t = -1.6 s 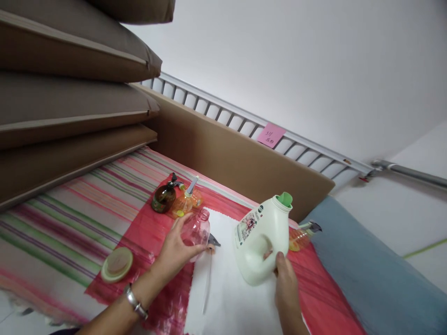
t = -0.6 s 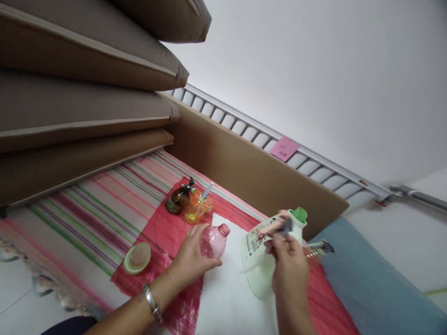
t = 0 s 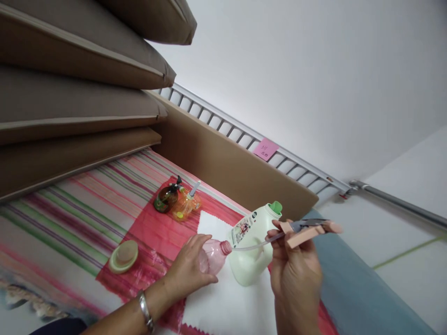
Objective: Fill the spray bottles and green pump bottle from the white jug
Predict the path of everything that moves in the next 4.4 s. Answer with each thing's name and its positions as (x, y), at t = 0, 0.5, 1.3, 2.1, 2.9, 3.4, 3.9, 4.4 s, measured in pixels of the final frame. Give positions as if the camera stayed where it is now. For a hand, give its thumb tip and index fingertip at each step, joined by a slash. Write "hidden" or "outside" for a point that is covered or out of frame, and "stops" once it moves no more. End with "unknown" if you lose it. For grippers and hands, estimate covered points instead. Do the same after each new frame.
pink clear bottle: (213, 256) (208, 252) (209, 259) (209, 262) (212, 267) (214, 278) (206, 290) (207, 287)
gray spray head with pink trigger: (305, 229) (234, 236) (227, 240) (231, 245) (232, 249) (233, 258) stops
left hand: (212, 278)/(212, 238) (212, 276)/(209, 234) (212, 282)/(209, 239) (212, 286)/(211, 242) (215, 291)/(213, 246) (220, 304)/(217, 255) (237, 257)/(239, 249) (234, 256)/(238, 253)
right hand: (289, 228)/(289, 223) (229, 237)/(228, 232) (223, 243)/(225, 237) (228, 245)/(226, 239) (227, 250)/(228, 245) (223, 260)/(226, 250) (219, 259)/(222, 248) (222, 264)/(222, 253)

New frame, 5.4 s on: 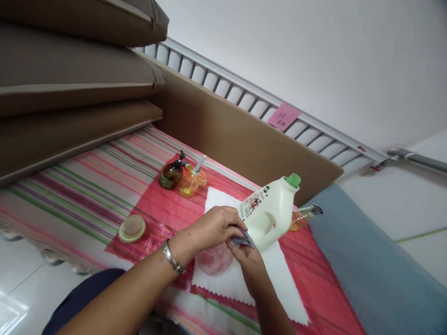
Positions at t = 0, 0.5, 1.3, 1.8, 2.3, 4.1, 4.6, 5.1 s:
pink clear bottle: (214, 258) (214, 258) (214, 259) (214, 260) (215, 259) hidden (308, 236) (308, 236)
gray spray head with pink trigger: (242, 238) (243, 239) (241, 239) (240, 240) (242, 236) hidden (327, 226) (327, 226)
left hand: (246, 233)/(250, 235) (246, 233)/(249, 234) (244, 234)/(248, 235) (242, 233)/(246, 235) (242, 235)/(250, 220) unknown
right hand: (229, 241)/(229, 232) (228, 240)/(229, 232) (227, 241)/(230, 233) (228, 240)/(231, 235) (237, 245)/(241, 229) unknown

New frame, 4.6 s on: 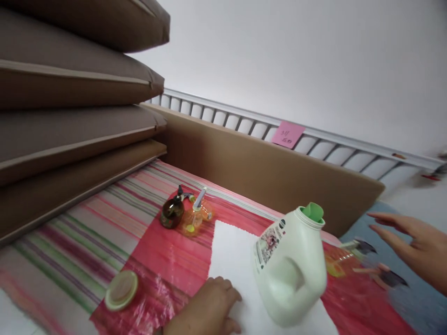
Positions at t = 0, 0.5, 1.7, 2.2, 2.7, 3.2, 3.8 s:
round yellow clear bottle: (191, 221) (191, 221) (237, 268) (249, 289) (246, 289) (235, 273) (231, 279)
gray spray head with green trigger: (199, 199) (199, 201) (246, 236) (260, 260) (267, 268) (267, 274) (255, 279)
left hand: outside/(244, 305) (236, 321)/(237, 299) (236, 302)/(222, 248) outside/(238, 264) outside/(236, 269) (228, 313)/(227, 259) (224, 326)/(225, 265)
right hand: (372, 226)/(365, 218) (199, 197)/(205, 203) (232, 255)/(239, 248) (243, 271)/(247, 257) (243, 277)/(250, 262) (288, 265)/(279, 254) (254, 289)/(241, 280)

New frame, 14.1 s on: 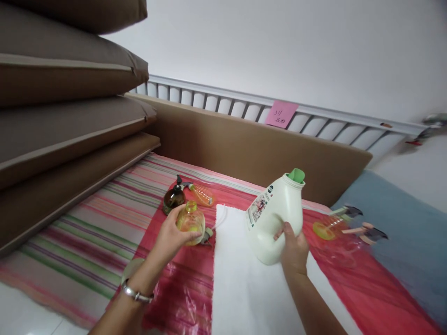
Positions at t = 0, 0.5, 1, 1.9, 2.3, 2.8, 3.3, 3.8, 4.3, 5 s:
round yellow clear bottle: (191, 224) (187, 225) (186, 229) (232, 268) (239, 278) (239, 281) (237, 280) (237, 278) (235, 278) (233, 293)
gray spray head with green trigger: (207, 235) (207, 235) (235, 233) (359, 223) (268, 251) (268, 253) (258, 255) (251, 251) stops
left hand: (198, 230)/(187, 207) (194, 229)/(183, 206) (194, 241)/(183, 210) (240, 301)/(231, 247) (248, 316)/(240, 256) (246, 314)/(239, 260) (242, 310)/(236, 258) (243, 311)/(236, 257) (252, 284)/(242, 259) (253, 278)/(249, 263)
right hand: (284, 222)/(282, 232) (231, 257)/(227, 242) (203, 222)/(202, 217) (350, 249)/(334, 218) (258, 267)/(256, 248) (260, 267)/(256, 251) (251, 267)/(247, 255) (244, 265)/(242, 253) (244, 264)/(243, 259) (243, 265)/(239, 254)

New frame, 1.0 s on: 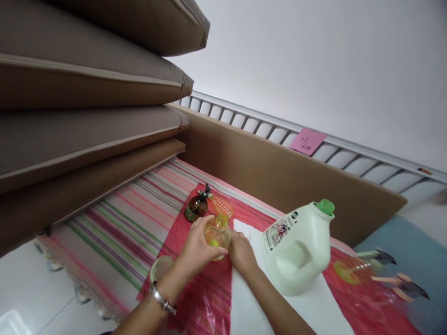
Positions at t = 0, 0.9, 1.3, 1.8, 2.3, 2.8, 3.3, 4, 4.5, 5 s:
round yellow clear bottle: (217, 236) (260, 286) (265, 298) (263, 301) (260, 300) (259, 299) (261, 297) (259, 312) stops
gray spray head with green trigger: (262, 252) (414, 269) (298, 278) (295, 280) (282, 279) (275, 274) stops
left hand: (224, 250)/(215, 217) (267, 321)/(259, 265) outside/(267, 276) outside/(264, 279) (264, 333)/(260, 277) (264, 334)/(259, 276) (280, 307)/(270, 280) (282, 301)/(276, 285) (282, 306)/(275, 284) (281, 305)/(268, 279)
right hand: (232, 233)/(231, 228) (417, 290)/(392, 258) (298, 290)/(291, 271) (295, 291)/(287, 274) (283, 289)/(276, 276) (275, 285)/(270, 273) (275, 284)/(271, 280) (275, 285)/(267, 273) stops

